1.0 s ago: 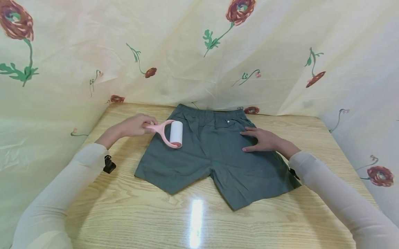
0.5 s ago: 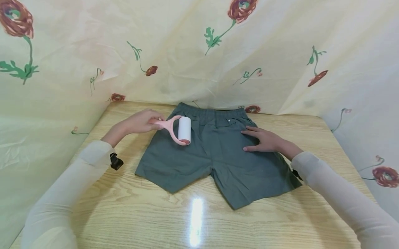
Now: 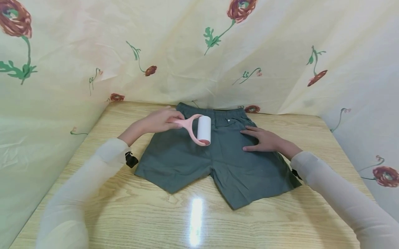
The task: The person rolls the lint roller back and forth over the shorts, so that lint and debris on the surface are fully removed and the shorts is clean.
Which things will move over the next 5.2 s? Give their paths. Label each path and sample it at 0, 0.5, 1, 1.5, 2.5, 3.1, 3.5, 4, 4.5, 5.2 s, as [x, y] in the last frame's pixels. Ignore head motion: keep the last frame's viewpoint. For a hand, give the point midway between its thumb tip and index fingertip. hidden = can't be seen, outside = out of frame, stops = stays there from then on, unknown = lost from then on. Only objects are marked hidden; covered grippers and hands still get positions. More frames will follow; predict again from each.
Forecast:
pink-handled white lint roller: [201, 129] [224, 139] [235, 149] [235, 150] [218, 141] [207, 140] [196, 139] [187, 138] [176, 138] [176, 138]
left hand: [189, 125] [213, 131] [225, 140] [226, 140] [209, 134] [197, 133] [185, 133] [176, 133] [164, 132] [164, 132]

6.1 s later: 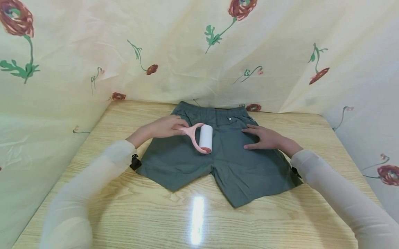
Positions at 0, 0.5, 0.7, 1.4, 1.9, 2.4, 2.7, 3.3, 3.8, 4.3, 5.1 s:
pink-handled white lint roller: [203, 138] [218, 138] [222, 139] [236, 140] [233, 140] [225, 140] [220, 140] [205, 138] [193, 135] [181, 132] [187, 126]
left hand: [193, 131] [209, 132] [213, 132] [227, 133] [223, 134] [215, 136] [208, 135] [195, 133] [181, 133] [171, 132] [176, 125]

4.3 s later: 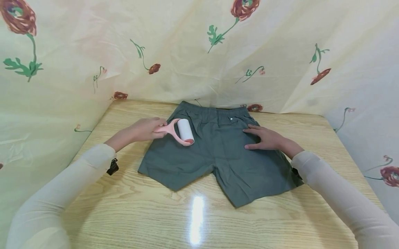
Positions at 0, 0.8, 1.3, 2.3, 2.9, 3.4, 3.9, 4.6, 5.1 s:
pink-handled white lint roller: [183, 131] [188, 126] [215, 127] [230, 138] [225, 138] [216, 138] [203, 136] [190, 135] [180, 134]
left hand: [173, 131] [178, 124] [205, 125] [221, 133] [216, 134] [205, 135] [194, 134] [181, 133] [171, 132]

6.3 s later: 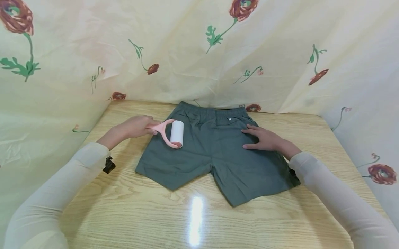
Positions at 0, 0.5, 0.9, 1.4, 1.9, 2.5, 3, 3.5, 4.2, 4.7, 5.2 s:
pink-handled white lint roller: [174, 133] [179, 129] [199, 123] [219, 131] [229, 136] [225, 137] [211, 136] [197, 134] [177, 134] [180, 133] [191, 133]
left hand: [166, 130] [171, 126] [188, 123] [209, 128] [222, 131] [218, 131] [204, 130] [189, 129] [170, 130] [172, 129] [184, 128]

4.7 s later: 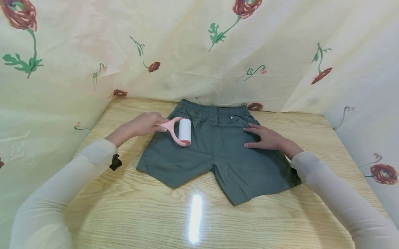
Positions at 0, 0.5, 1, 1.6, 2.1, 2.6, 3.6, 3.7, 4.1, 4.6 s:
pink-handled white lint roller: [182, 131] [193, 131] [204, 131] [218, 128] [217, 130] [207, 132] [179, 137] [177, 137] [178, 138] [189, 138]
left hand: [174, 128] [186, 127] [197, 126] [211, 126] [210, 126] [200, 127] [171, 131] [169, 131] [170, 132] [181, 133]

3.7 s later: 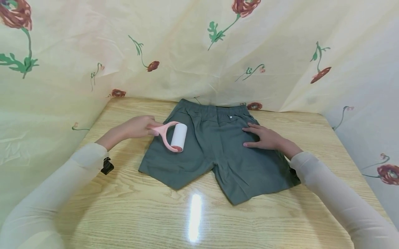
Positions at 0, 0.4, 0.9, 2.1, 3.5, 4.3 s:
pink-handled white lint roller: [176, 137] [177, 137] [188, 138] [218, 139] [224, 144] [208, 142]
left hand: [168, 130] [169, 132] [180, 133] [210, 130] [217, 135] [200, 134]

